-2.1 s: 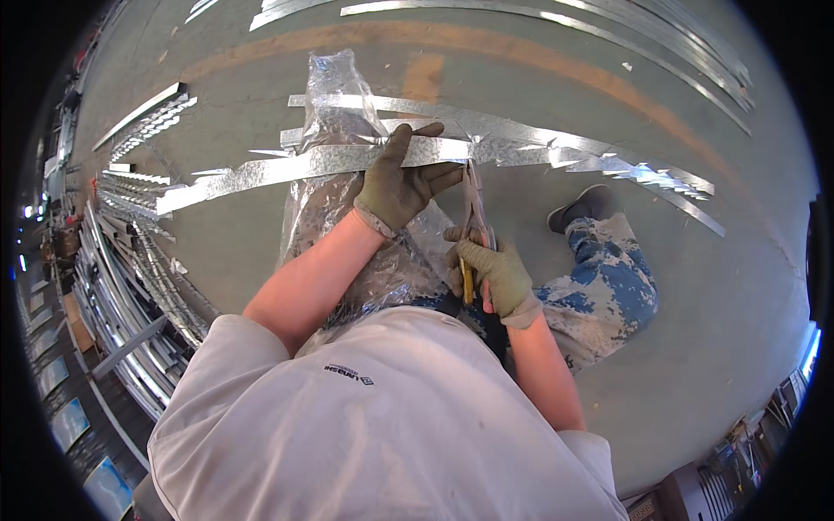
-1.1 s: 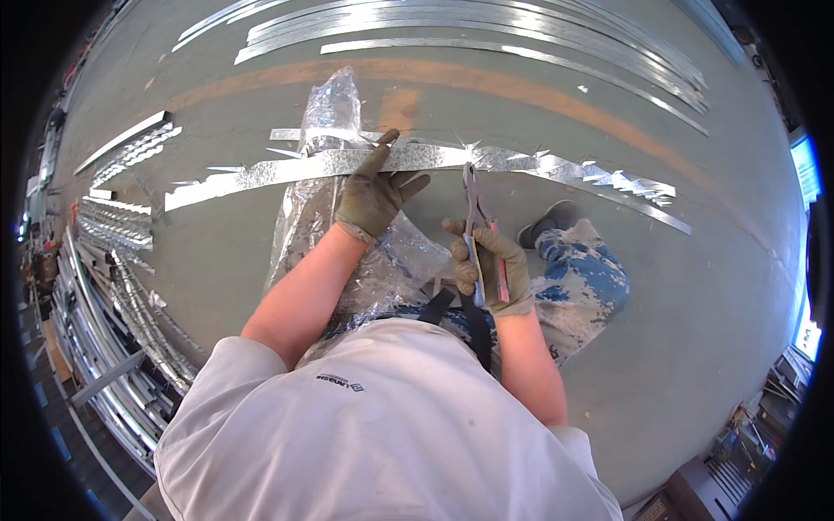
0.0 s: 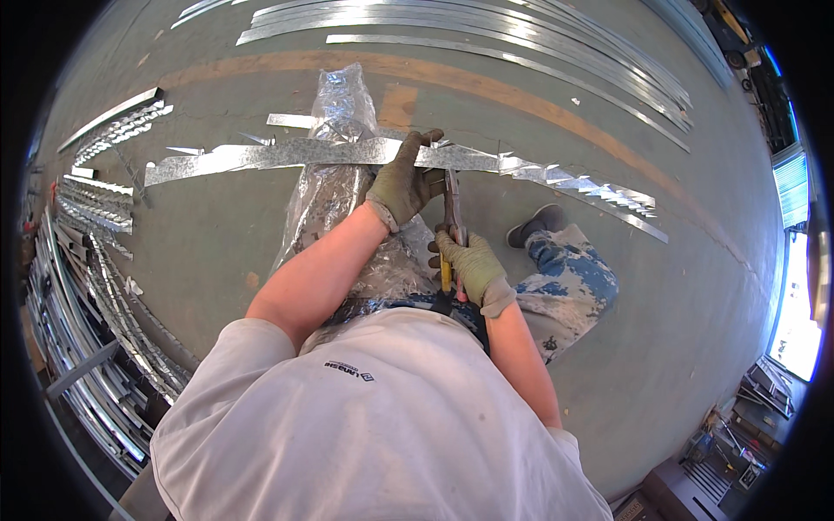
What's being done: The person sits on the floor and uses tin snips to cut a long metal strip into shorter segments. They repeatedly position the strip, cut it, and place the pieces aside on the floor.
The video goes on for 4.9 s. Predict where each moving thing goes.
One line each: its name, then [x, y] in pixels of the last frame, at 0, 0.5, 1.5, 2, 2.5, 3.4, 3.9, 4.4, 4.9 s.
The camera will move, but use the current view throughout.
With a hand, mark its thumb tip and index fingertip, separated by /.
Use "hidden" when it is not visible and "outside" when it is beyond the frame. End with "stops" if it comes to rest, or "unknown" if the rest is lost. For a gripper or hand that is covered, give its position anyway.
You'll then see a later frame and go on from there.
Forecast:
plier-like snips with red and yellow handles: [453, 227] [454, 224] [451, 226] [447, 224] [472, 224] [457, 228] stops
left hand: [418, 135]/[441, 135] [420, 137]/[440, 136] [408, 133]/[437, 140] [403, 134]/[432, 139] [401, 135]/[426, 138] [415, 137]/[440, 143] [414, 138]/[442, 143] [412, 139]/[440, 143] [406, 136]/[439, 144]
right hand: [436, 233]/[434, 240] [436, 229]/[437, 243] [437, 239]/[438, 251] [439, 239]/[419, 250] [473, 235]/[445, 244] [440, 239]/[442, 249] [439, 236]/[439, 246] stops

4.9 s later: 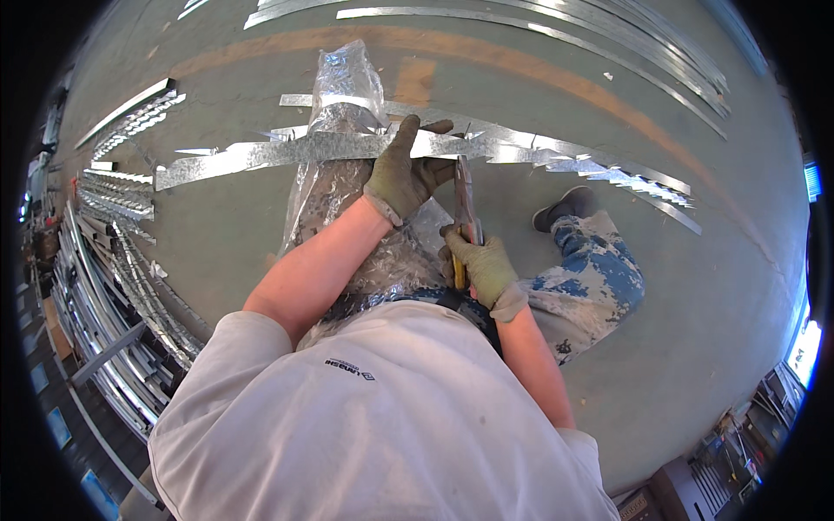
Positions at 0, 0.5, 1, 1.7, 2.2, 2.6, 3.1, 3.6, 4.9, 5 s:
plier-like snips with red and yellow handles: [467, 218] [465, 215] [476, 216] [491, 222] [479, 233] [451, 216] stops
left hand: [411, 119]/[449, 126] [401, 121]/[436, 126] [402, 117]/[430, 119] [405, 125]/[429, 116] [402, 108]/[441, 114] [416, 119]/[446, 118] [426, 128]/[448, 117] [390, 112]/[432, 113] [404, 122]/[436, 123] [405, 122]/[436, 121]
right hand: [446, 231]/[445, 239] [463, 231]/[428, 235] [480, 220]/[443, 224] [502, 231]/[463, 232] [469, 246]/[451, 244] [434, 236]/[437, 240] [432, 234]/[436, 238] [433, 230]/[437, 235] [447, 239]/[419, 234] [447, 239]/[420, 235]

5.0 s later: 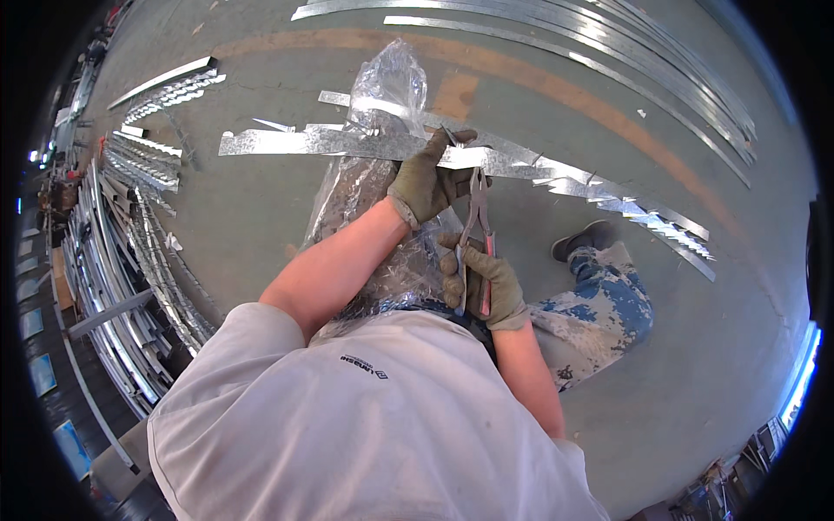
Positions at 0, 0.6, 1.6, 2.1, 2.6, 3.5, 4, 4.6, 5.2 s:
long notched galvanized metal strip: [511, 164] [514, 165] [534, 170] [536, 172] [534, 171] [533, 170] [526, 172] [555, 177] [562, 174]
plier-like snips with red and yellow handles: [476, 231] [477, 229] [500, 234] [486, 228] [483, 229] [482, 229] [474, 228] [486, 231] [536, 230]
left hand: [442, 131]/[471, 135] [449, 130]/[474, 134] [455, 128]/[482, 137] [455, 130]/[483, 138] [454, 130]/[481, 141] [434, 124]/[474, 136] [423, 129]/[460, 136] [441, 129]/[472, 135] [442, 125]/[465, 128]
right hand: [468, 248]/[442, 241] [464, 243]/[453, 243] [485, 246]/[478, 242] [466, 241]/[468, 244] [464, 236]/[464, 247] [461, 242]/[462, 244] [473, 251]/[441, 237] [487, 242]/[454, 232] [539, 235]/[510, 225]

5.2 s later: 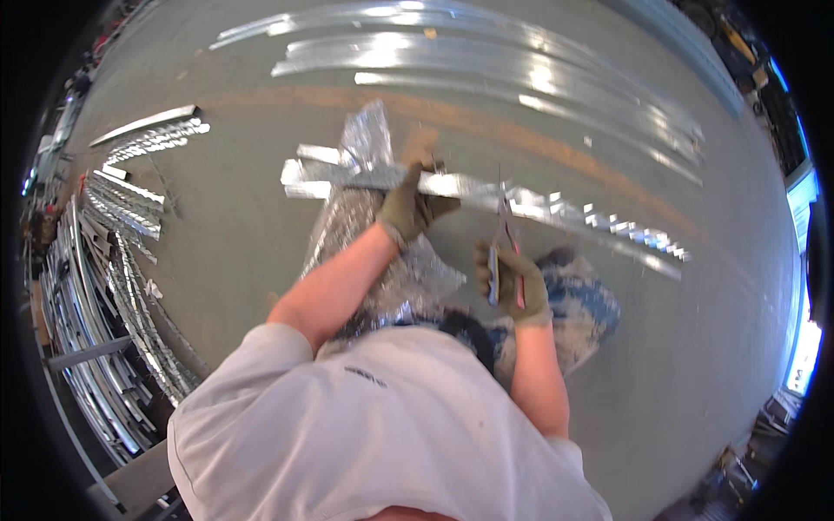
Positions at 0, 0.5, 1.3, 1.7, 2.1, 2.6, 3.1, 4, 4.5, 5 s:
plier-like snips with red and yellow handles: [504, 247] [463, 255] [459, 252] [460, 257] [453, 253] [469, 250] [455, 255] [450, 252] stops
right hand: [507, 251]/[481, 246] [448, 266]/[446, 267] [442, 258]/[442, 268] [447, 268]/[442, 269] [453, 264]/[425, 262] [469, 257]/[444, 255] [442, 270]/[440, 269] [433, 259]/[436, 274] [433, 267]/[429, 265] [456, 266]/[424, 261]

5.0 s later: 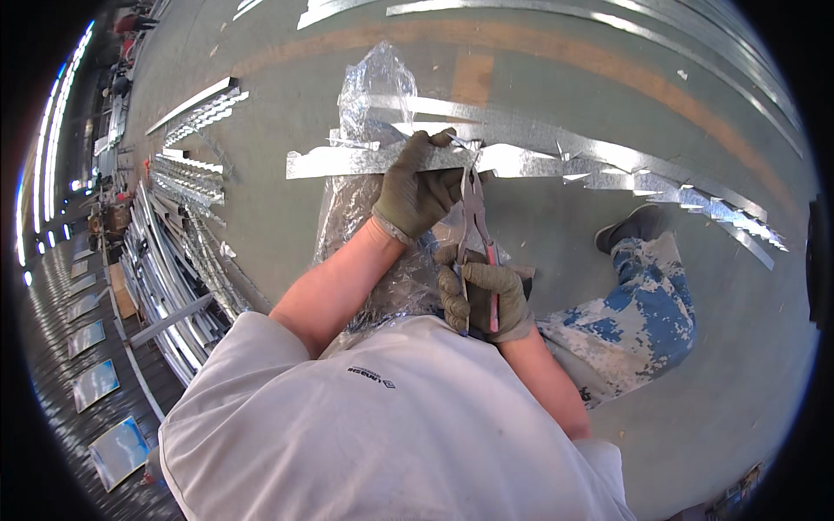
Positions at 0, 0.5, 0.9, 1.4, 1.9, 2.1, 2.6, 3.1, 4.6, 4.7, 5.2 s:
long notched galvanized metal strip: [558, 165] [582, 166] [585, 173] [602, 183] [609, 188] [605, 191] [596, 181] [593, 179] [608, 194] stops
plier-like snips with red and yellow handles: [474, 237] [479, 242] [482, 244] [505, 240] [517, 243] [507, 251] [479, 226] [469, 228] [491, 238] [486, 241] [468, 233]
left hand: [415, 129]/[443, 131] [431, 130]/[459, 135] [431, 135]/[456, 137] [409, 133]/[443, 108] [414, 117]/[471, 118] [412, 113]/[475, 117] [402, 109]/[472, 116] [405, 111]/[472, 118] [398, 120]/[448, 124] [397, 121]/[445, 128] [400, 117]/[454, 123]
right hand: [474, 265]/[438, 254] [483, 249]/[442, 250] [486, 261]/[446, 255] [521, 248]/[474, 240] [521, 250]/[490, 235] [499, 263]/[480, 251] [456, 242]/[463, 251] [450, 238]/[458, 253] [488, 252]/[462, 243] [478, 255]/[456, 246] [449, 245]/[454, 253]

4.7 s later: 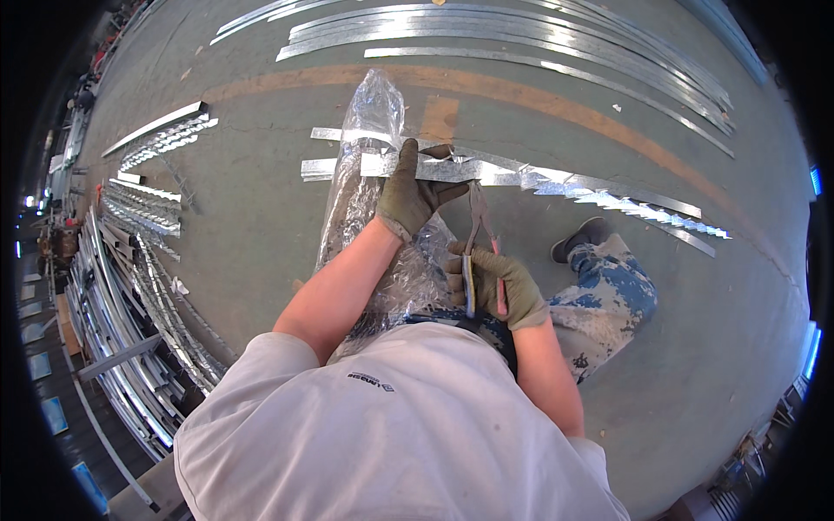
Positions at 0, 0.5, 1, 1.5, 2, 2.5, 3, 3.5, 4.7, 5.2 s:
long notched galvanized metal strip: [573, 193] [575, 190] [574, 192] [571, 186] [571, 176] [579, 190] [569, 191] [566, 197] [558, 196] [559, 193]
plier-like snips with red and yellow handles: [481, 240] [462, 237] [465, 235] [467, 239] [470, 232] [487, 236] [489, 238] [479, 248] [438, 240] [440, 242]
left hand: [406, 140]/[445, 149] [411, 136]/[451, 146] [406, 135]/[454, 145] [402, 137]/[455, 145] [406, 141]/[442, 145] [436, 146]/[465, 146] [364, 142]/[416, 131] [386, 141]/[425, 141] [391, 136]/[431, 140] [397, 139]/[430, 141]
right hand: [477, 250]/[453, 248] [447, 247]/[449, 257] [448, 244]/[449, 252] [452, 258]/[444, 249] [478, 258]/[440, 249] [492, 242]/[456, 234] [495, 245]/[458, 236] [476, 260]/[451, 249] [420, 257]/[425, 270] [420, 259]/[423, 263]

